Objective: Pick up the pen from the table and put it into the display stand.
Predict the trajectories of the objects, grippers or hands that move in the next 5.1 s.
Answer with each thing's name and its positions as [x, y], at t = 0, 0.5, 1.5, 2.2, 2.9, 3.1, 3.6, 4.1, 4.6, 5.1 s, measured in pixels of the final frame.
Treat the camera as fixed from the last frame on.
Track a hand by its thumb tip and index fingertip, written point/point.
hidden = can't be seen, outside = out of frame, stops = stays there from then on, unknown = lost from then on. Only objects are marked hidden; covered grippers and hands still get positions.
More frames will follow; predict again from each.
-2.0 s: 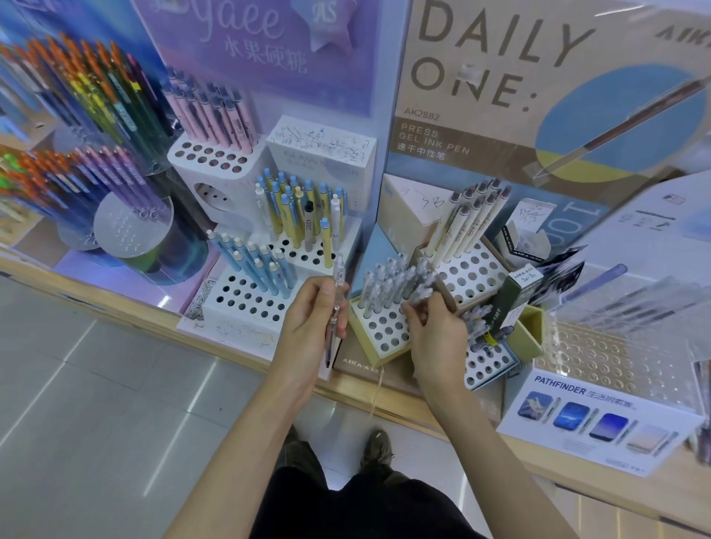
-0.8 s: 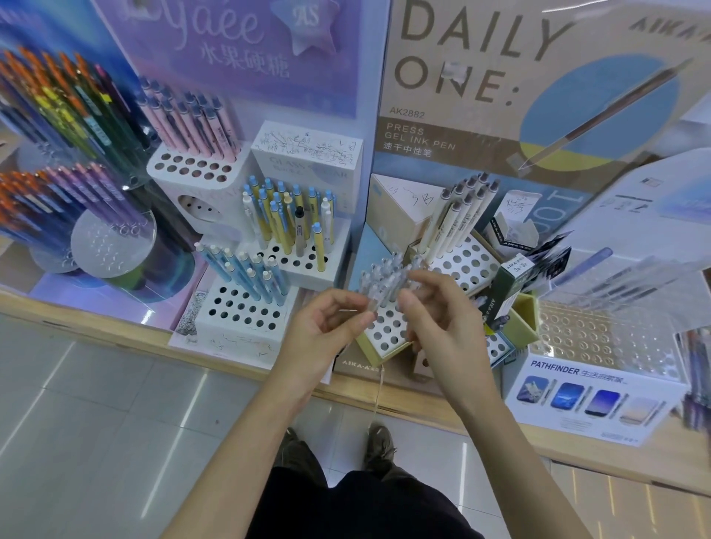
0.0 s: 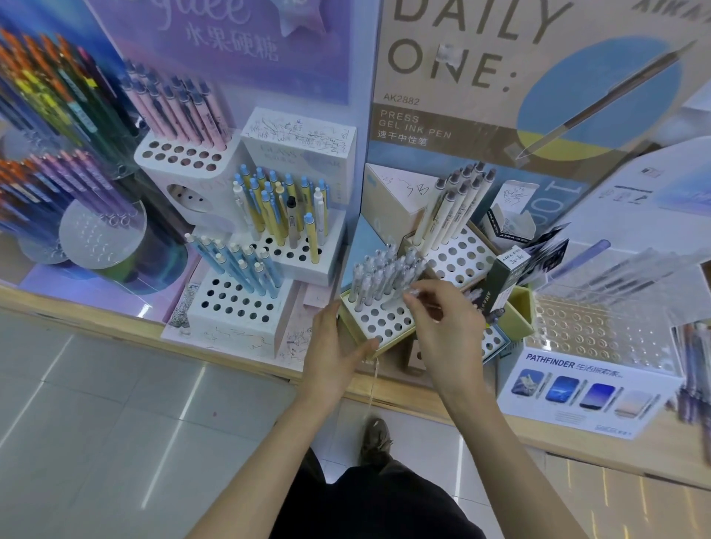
bunch of clear and purple pens: hidden hidden [681, 361] [681, 361] [663, 338] [658, 339] [656, 352] [687, 349] [698, 359] outside
left hand: [381, 340]/[350, 291] [385, 338]/[362, 295] [408, 422]/[417, 422] outside [700, 343]/[629, 336] [695, 344]/[637, 346] [706, 351]/[627, 343] [710, 357]/[704, 358] outside/[696, 371] outside/[671, 349]
right hand: [407, 294]/[411, 287] [389, 286]/[398, 288] [567, 470]/[561, 459] outside outside outside outside outside outside outside

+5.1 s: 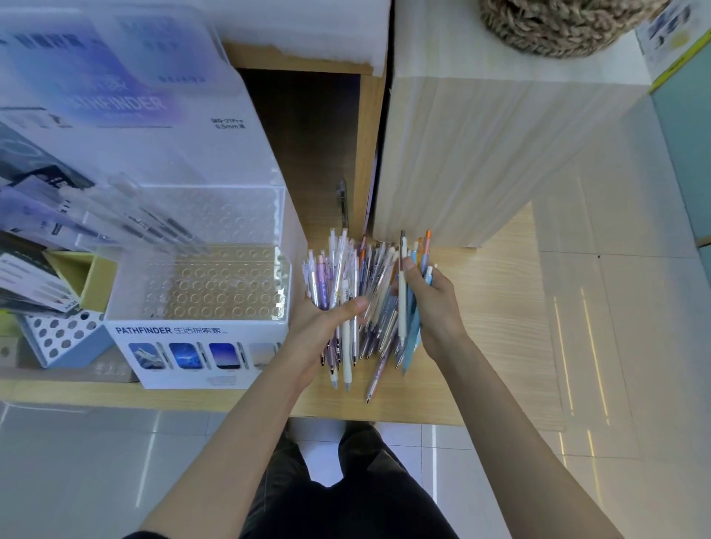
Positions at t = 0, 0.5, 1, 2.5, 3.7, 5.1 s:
bunch of clear and purple pens: [334, 298] [316, 302] [218, 336] outside outside outside
white gel pen: [402, 289] [373, 294] [254, 329] outside outside hidden
light blue pen: [416, 320] [388, 304] [260, 359] outside outside outside
light blue pen: [411, 339] [399, 326] [290, 351] outside outside outside
orange-capped blue pens: [423, 258] [399, 255] [282, 275] outside outside outside
white gel pen: [347, 339] [340, 337] [244, 385] outside outside outside
left hand: [377, 294]/[335, 284] [358, 302]/[345, 286] [262, 332]/[261, 322] outside outside outside
right hand: [404, 259]/[397, 274] [367, 258]/[366, 268] [238, 298]/[253, 305] outside outside outside

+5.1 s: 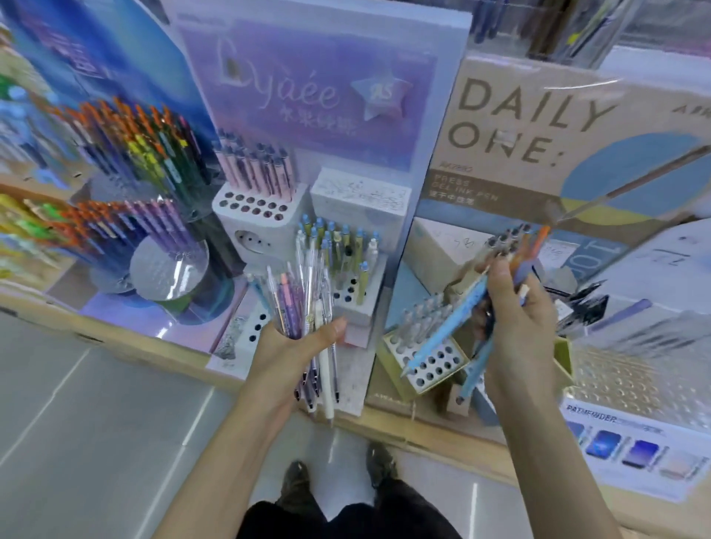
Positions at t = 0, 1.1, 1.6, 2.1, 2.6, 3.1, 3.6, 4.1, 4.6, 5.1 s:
bunch of clear and purple pens: [309, 325] [196, 306] [177, 297] [160, 291] [146, 288] [116, 298] [51, 301] [39, 299] [12, 269] outside
light blue pen: [453, 320] [290, 312] [274, 302] [270, 304] hidden hidden hidden hidden hidden hidden
light blue pen: [487, 350] [308, 331] [291, 319] [288, 323] [259, 318] [165, 353] [104, 331] [134, 273] [107, 293] [98, 290]
orange-capped blue pens: [522, 267] [289, 309] [281, 296] [282, 296] [255, 290] [190, 293] [100, 272] [88, 261] [80, 264] [75, 262]
white gel pen: [324, 367] [204, 345] [171, 334] [150, 330] [135, 326] [106, 336] [35, 343] [33, 338] outside outside
left hand: [348, 327]/[336, 311] [229, 309]/[222, 299] [204, 306]/[202, 299] [187, 305]/[177, 294] [160, 301]/[179, 296] [137, 308]/[148, 290] [78, 315]/[77, 295] [66, 304]/[70, 297] [39, 280]/[30, 270] [20, 286]/[8, 269]
right hand: [497, 260]/[479, 281] [285, 312]/[289, 308] [274, 298]/[278, 315] [278, 297]/[281, 292] [256, 289]/[259, 293] [217, 276]/[192, 295] [113, 259]/[109, 279] [121, 252]/[111, 262] [102, 266]/[102, 270] [92, 262]/[106, 269]

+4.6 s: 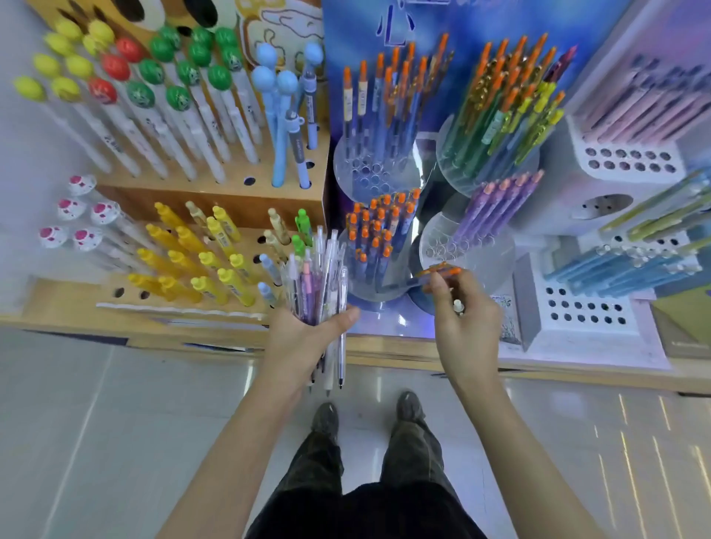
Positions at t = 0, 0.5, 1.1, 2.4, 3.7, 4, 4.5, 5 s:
bunch of clear and purple pens: [318, 302] [312, 308] [313, 307] [329, 300] [528, 288] [528, 285] [546, 294] [555, 299]
light blue pen: [458, 307] [442, 305] [459, 320] [407, 316] [608, 272] [610, 271] hidden hidden
orange-capped blue pens: [420, 279] [413, 277] [427, 290] [384, 279] hidden hidden hidden hidden
white gel pen: [331, 350] [314, 356] [315, 351] [331, 349] [540, 335] [538, 333] [557, 343] [567, 348]
left hand: [357, 308]/[339, 298] [350, 320]/[330, 304] [351, 315]/[335, 298] [366, 314]/[346, 293] [572, 295]/[549, 276] [573, 291]/[544, 274] [593, 300]/[567, 284] [603, 307]/[566, 280]
right hand: [435, 276]/[423, 280] [427, 274]/[421, 277] [452, 286]/[441, 288] [432, 284]/[422, 273] [604, 261]/[620, 279] [598, 275]/[624, 259] [651, 276]/[640, 270] [655, 283]/[650, 251]

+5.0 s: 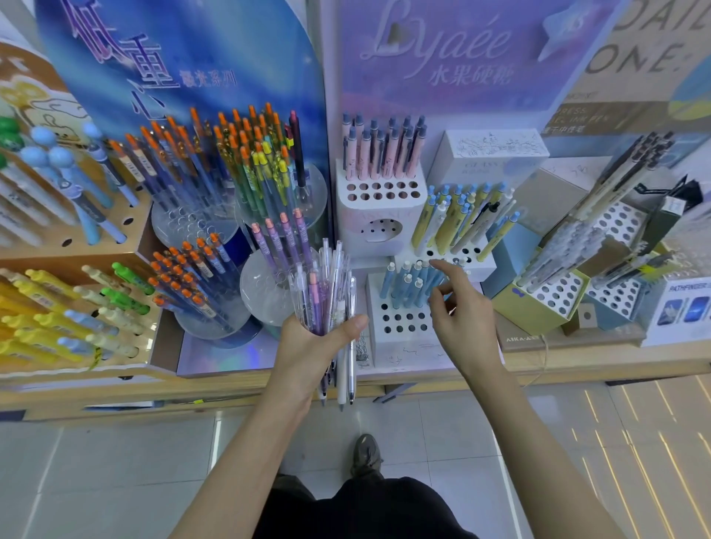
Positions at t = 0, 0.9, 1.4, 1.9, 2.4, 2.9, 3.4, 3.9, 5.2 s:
bunch of clear and purple pens: [329, 316] [344, 322] [344, 324] [341, 326] [336, 331] [399, 314] [476, 296] [533, 303] [536, 281]
clear gel pen: hidden hidden hidden [366, 342] [378, 344] [518, 305] [620, 267] [572, 275] hidden
white gel pen: [342, 358] [359, 363] [358, 364] [355, 369] [359, 379] [416, 357] [498, 335] [559, 335] [572, 297]
purple pen with pink cap: hidden hidden hidden hidden hidden hidden hidden [547, 287] [558, 276]
left hand: [366, 317]/[342, 297] [382, 324]/[358, 300] [385, 326]/[355, 299] [380, 329]/[359, 304] [378, 335]/[369, 322] [431, 310]/[428, 333] [507, 297]/[517, 300] [570, 300]/[572, 289] [583, 288]/[562, 277]
right hand: [437, 289]/[428, 262] [437, 283]/[435, 267] [417, 278]/[424, 268] [410, 286]/[404, 269] [395, 297]/[392, 297] [555, 279]/[554, 289] [631, 261]/[621, 268] [569, 271]/[565, 269] [579, 262]/[574, 255]

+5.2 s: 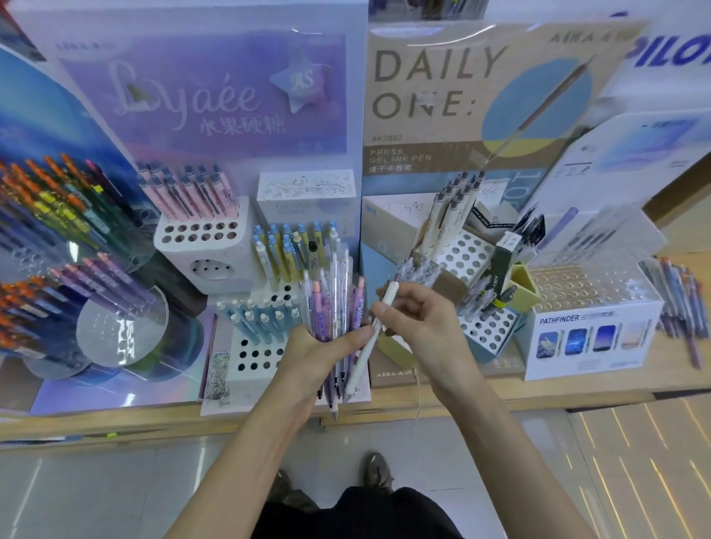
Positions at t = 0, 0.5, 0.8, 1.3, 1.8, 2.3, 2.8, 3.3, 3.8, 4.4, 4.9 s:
bunch of clear and purple pens: [332, 322] [375, 310] [373, 311] [362, 309] [354, 312] [346, 317] [246, 345] [30, 389] outside outside outside
white gel pen: [372, 338] [483, 226] [482, 225] [464, 224] [453, 236] [453, 236] hidden hidden hidden hidden hidden
purple pen with pink cap: [357, 317] [398, 301] [392, 297] [384, 295] [378, 294] [371, 304] [283, 346] [93, 335] [68, 300] [69, 296] [76, 296]
left hand: [374, 330]/[365, 318] [409, 304]/[408, 309] [398, 295]/[405, 303] [395, 299]/[390, 288] [389, 304]/[383, 296] [380, 308]/[375, 298] [281, 330]/[284, 316] [71, 372]/[77, 364] outside outside outside
right hand: [373, 303]/[373, 295] [491, 209]/[494, 214] [485, 217]/[499, 238] [456, 225]/[467, 232] [448, 238]/[458, 235] [448, 239]/[452, 236] [275, 296]/[271, 299] [108, 286]/[110, 307] [67, 289]/[81, 287] [67, 292]/[79, 288] [62, 289]/[83, 295]

